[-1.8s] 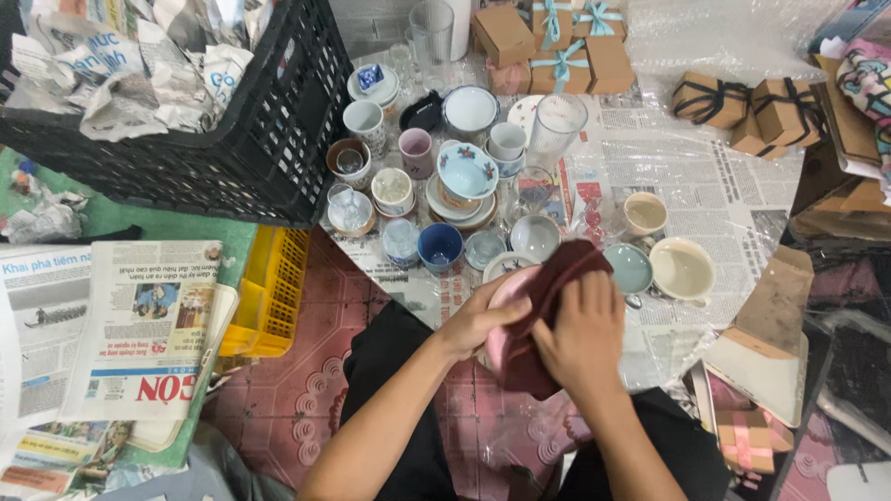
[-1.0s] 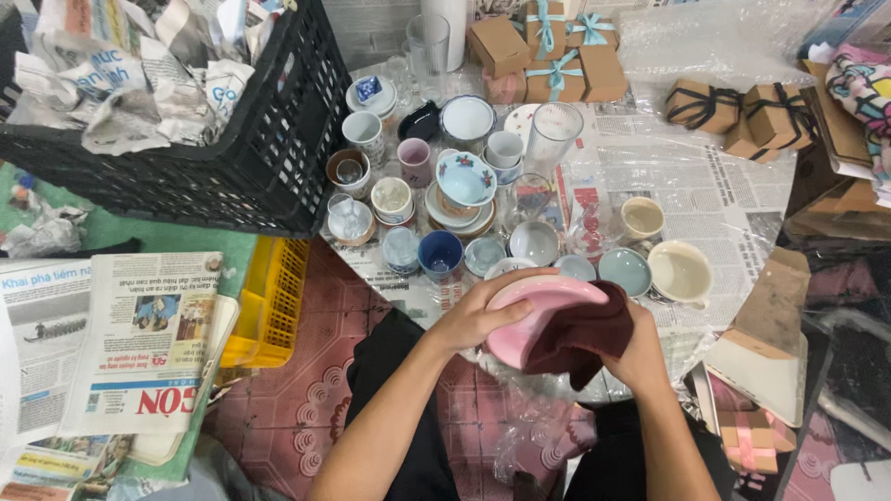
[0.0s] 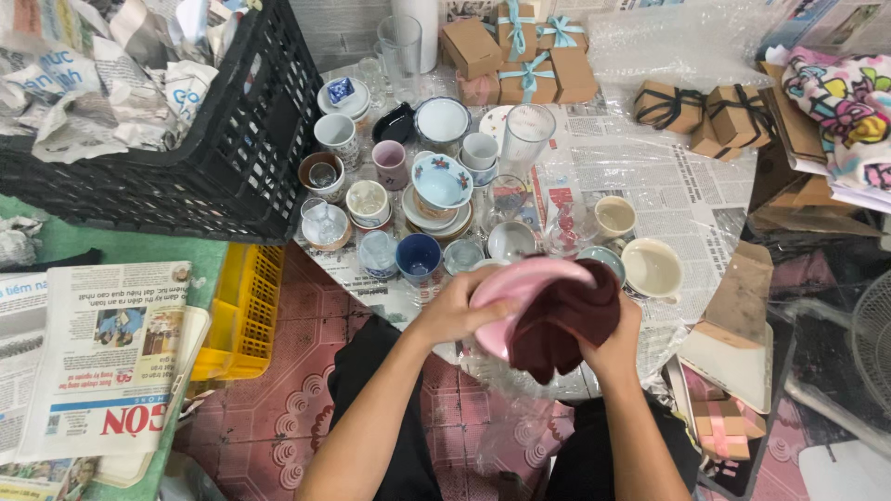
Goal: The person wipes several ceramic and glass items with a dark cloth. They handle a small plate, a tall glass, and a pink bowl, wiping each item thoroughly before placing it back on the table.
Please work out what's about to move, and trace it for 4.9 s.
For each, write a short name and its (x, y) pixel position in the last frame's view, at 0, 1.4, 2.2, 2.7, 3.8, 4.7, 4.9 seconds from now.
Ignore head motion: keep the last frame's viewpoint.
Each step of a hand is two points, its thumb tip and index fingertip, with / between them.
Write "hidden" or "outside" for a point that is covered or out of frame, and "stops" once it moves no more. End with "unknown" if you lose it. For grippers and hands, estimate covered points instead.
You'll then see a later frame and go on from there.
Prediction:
pink ceramic bowl: (529, 303) (530, 284) (539, 287) (543, 272) (537, 273) (533, 309) (533, 306)
dark maroon cloth: (564, 320) (569, 305) (582, 316) (557, 318) (559, 321) (589, 319) (587, 319)
left hand: (513, 311)/(521, 279) (496, 276)/(501, 277) (497, 294)/(507, 294) (503, 288)/(512, 294) (498, 286)/(510, 299) (504, 304)/(513, 306) (499, 293)/(510, 296)
right hand: (552, 305)/(576, 270) (572, 297)/(557, 293) (571, 301)/(576, 293) (553, 309)/(553, 301) (558, 309)/(554, 305) (577, 304)/(577, 294) (577, 304)/(576, 299)

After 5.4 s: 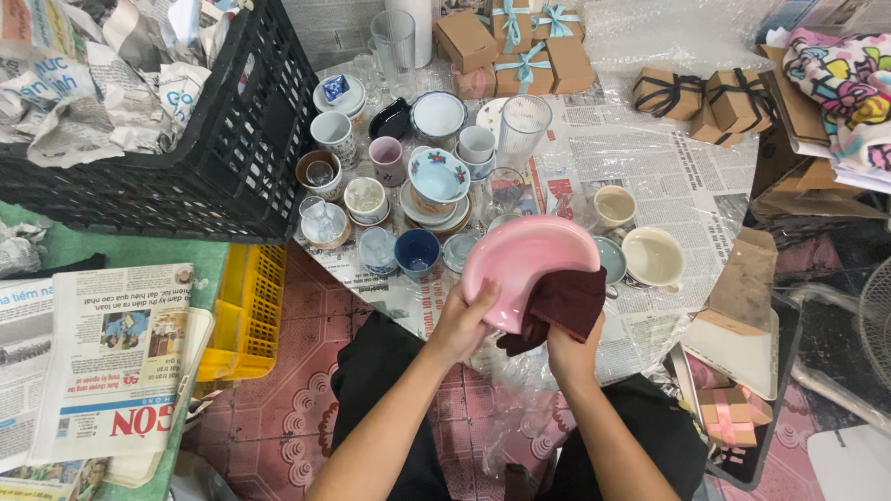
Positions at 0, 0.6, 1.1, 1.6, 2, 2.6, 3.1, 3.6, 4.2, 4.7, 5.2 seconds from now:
pink ceramic bowl: (530, 274) (523, 294) (509, 266) (524, 261) (521, 256) (509, 273) (508, 262) (518, 326) (526, 357) (520, 282) (553, 302)
dark maroon cloth: (560, 306) (571, 314) (533, 307) (530, 303) (518, 304) (541, 295) (520, 303) (564, 343) (563, 349) (548, 312) (594, 321)
left hand: (492, 286)/(507, 275) (451, 269)/(508, 263) (444, 263)/(500, 249) (486, 288)/(527, 277) (458, 268)/(507, 261) (466, 277)/(517, 267) (432, 269)/(495, 267) (500, 326)/(526, 287) (515, 342)/(527, 262) (489, 284)/(492, 244) (514, 295)/(525, 289)
right hand: (553, 299)/(553, 297) (565, 302)/(564, 300) (494, 330)/(537, 270) (485, 344)/(509, 278) (492, 342)/(482, 294) (517, 311)/(529, 258) (498, 350)/(484, 314) (560, 309)/(571, 264) (556, 334)/(545, 287) (568, 289)/(576, 263) (601, 289)/(614, 260)

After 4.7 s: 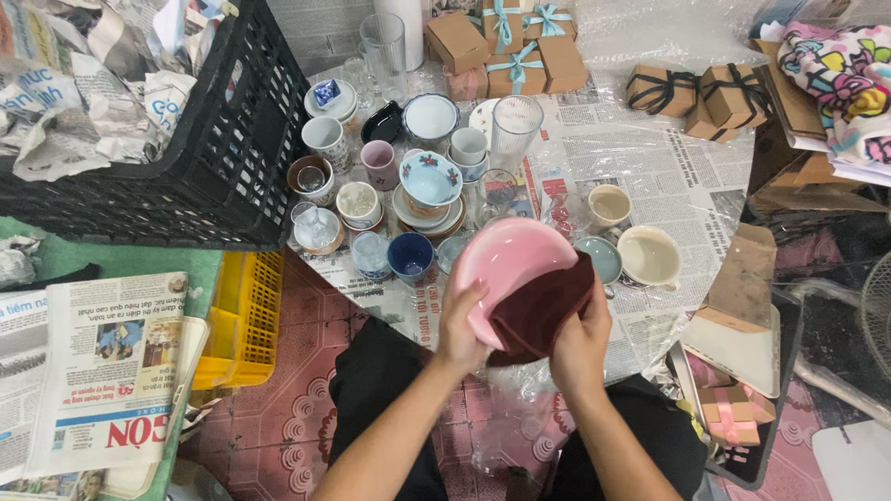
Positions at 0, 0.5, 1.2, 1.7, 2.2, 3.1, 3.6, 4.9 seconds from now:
pink ceramic bowl: (512, 281) (546, 300) (526, 271) (554, 281) (518, 262) (486, 271) (515, 293) (508, 275)
dark maroon cloth: (542, 310) (587, 318) (545, 313) (582, 314) (546, 321) (513, 308) (535, 327) (553, 357)
left hand: (480, 284)/(484, 243) (506, 294)/(519, 287) (480, 279)/(502, 288) (503, 289)/(519, 283) (485, 268)/(491, 255) (487, 326)/(524, 268) (510, 300)/(539, 308) (465, 275)/(474, 266)
right hand: (560, 286)/(569, 260) (594, 286)/(606, 256) (558, 290)/(568, 274) (603, 284)/(603, 272) (563, 304)/(567, 284) (516, 325)/(522, 275) (531, 323)/(550, 269) (568, 327)/(573, 302)

